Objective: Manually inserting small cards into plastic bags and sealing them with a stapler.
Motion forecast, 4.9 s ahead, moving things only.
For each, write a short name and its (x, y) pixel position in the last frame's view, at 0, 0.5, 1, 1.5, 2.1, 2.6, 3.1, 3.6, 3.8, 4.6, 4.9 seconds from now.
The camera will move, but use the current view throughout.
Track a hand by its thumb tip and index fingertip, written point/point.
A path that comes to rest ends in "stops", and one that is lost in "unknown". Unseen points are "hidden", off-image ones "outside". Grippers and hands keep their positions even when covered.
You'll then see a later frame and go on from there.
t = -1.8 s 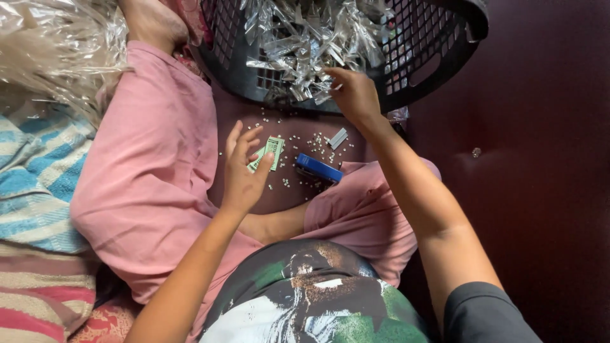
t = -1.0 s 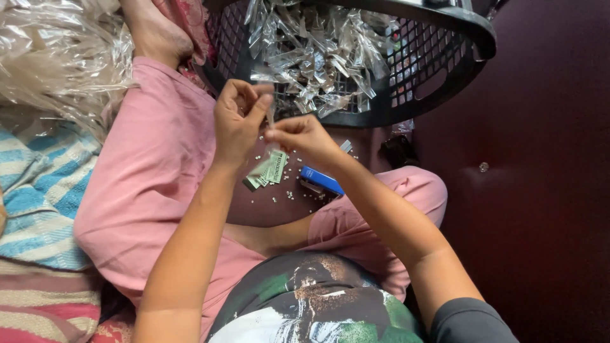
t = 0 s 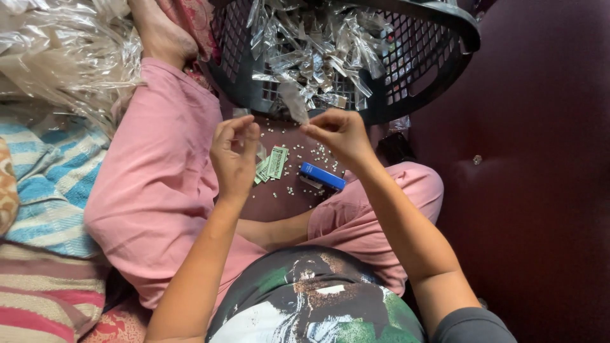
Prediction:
small stack of clear plastic bags: (255, 145) (280, 149) (281, 153) (286, 158) (285, 162) (289, 152) (297, 167) (285, 172) (291, 159) (293, 158) (303, 138)
left hand: (258, 125)/(256, 120) (287, 133)/(279, 124) (290, 135)/(254, 105) (289, 142)/(286, 141) (288, 154)/(283, 156) (306, 150)/(303, 138) (310, 165)/(305, 164) (290, 157)/(290, 158) (286, 141)/(287, 144) (299, 151)/(298, 156) (306, 164)/(303, 165)
right hand: (300, 132)/(303, 127) (277, 170)/(282, 173) (282, 167)/(287, 157) (283, 130)/(285, 131) (346, 69)/(348, 72) (309, 133)/(288, 127) (296, 123)/(298, 118) (353, 97)/(359, 97) (298, 141)/(307, 142) (298, 134)/(297, 131) (307, 113)/(307, 112)

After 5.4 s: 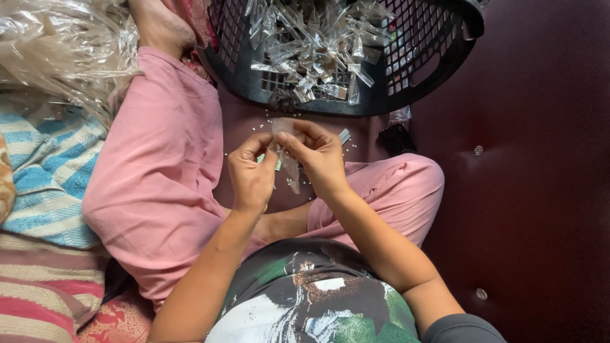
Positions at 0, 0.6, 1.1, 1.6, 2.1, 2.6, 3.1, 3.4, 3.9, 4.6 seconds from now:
small stack of clear plastic bags: (287, 152) (285, 149) (275, 147) (281, 131) (300, 137) (286, 148) (294, 138) (327, 131) (324, 135) (297, 149)
small green card with white back: (274, 160) (274, 160) (274, 160) (274, 160) (274, 160) (274, 160) (274, 160) (278, 150) (262, 138) (283, 128)
left hand: (279, 136)/(282, 141) (287, 140)/(289, 145) (278, 135)/(278, 141) (286, 128)/(284, 129) (294, 151)/(295, 154) (284, 139)/(286, 140) (278, 129)/(281, 127) (281, 164)/(271, 150) (252, 141)/(256, 136) (267, 124)/(272, 111)
right hand: (278, 136)/(284, 120) (284, 127)/(284, 130) (300, 89)/(301, 78) (300, 151)/(285, 141) (298, 106)/(297, 102) (283, 135)/(285, 128) (299, 121)/(297, 120) (326, 113)/(326, 115) (321, 116)/(321, 119) (288, 129)/(292, 128)

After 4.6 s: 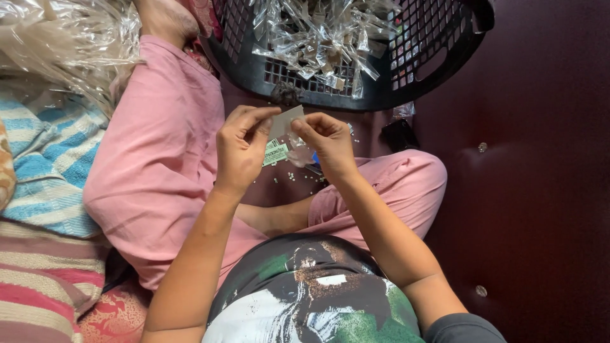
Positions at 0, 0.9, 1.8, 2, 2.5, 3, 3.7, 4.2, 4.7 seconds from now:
blue stapler: (315, 159) (317, 130) (299, 95) (301, 104) (320, 165) stops
small stack of clear plastic bags: (298, 143) (279, 142) (293, 146) (289, 152) (308, 183) (309, 186) (311, 217) stops
small green card with white back: (285, 121) (263, 126) (280, 133) (279, 138) (308, 169) (330, 192) (331, 211) stops
loose bunch of clear plastic bags: hidden hidden hidden hidden hidden (363, 53) (311, 100) (282, 133) (285, 145)
left hand: (269, 117)/(274, 104) (278, 132)/(274, 129) (293, 140)/(278, 149) (289, 148)/(265, 160) (335, 198)/(337, 175) (313, 185)/(313, 174) (315, 155)/(283, 96) (302, 146)/(316, 141) (303, 157)/(311, 171)
right hand: (290, 123)/(294, 122) (310, 136)/(316, 124) (318, 65)/(290, 98) (292, 97)/(288, 115) (337, 43)/(341, 33) (367, 51)/(367, 22) (337, 108)/(333, 101) (343, 93)/(356, 67) (347, 103)/(340, 93)

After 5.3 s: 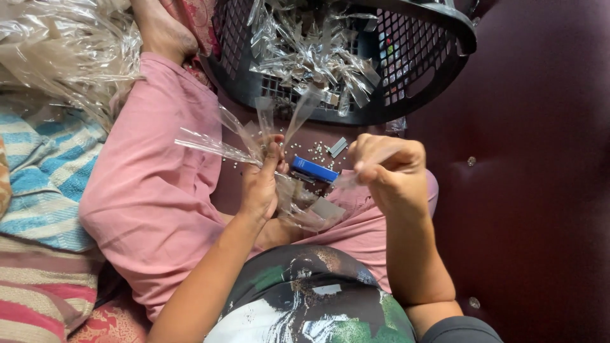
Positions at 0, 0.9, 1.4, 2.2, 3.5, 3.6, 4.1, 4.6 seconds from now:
loose bunch of clear plastic bags: (262, 143) (222, 134) (255, 138) (273, 146) (249, 143) (248, 143) (237, 139) (238, 131)
left hand: (276, 145)/(282, 141) (255, 133)/(258, 130) (307, 151)/(298, 151) (313, 177)/(306, 179) (291, 155)/(294, 157) (288, 163)/(289, 164) (277, 138)/(277, 138) (286, 137)/(287, 143)
right hand: (355, 173)/(364, 169) (311, 132)/(335, 90) (300, 134)/(345, 85) (300, 141)/(300, 137) (270, 158)/(282, 117) (270, 159)/(275, 142) (283, 140)/(296, 113) (290, 130)/(291, 130)

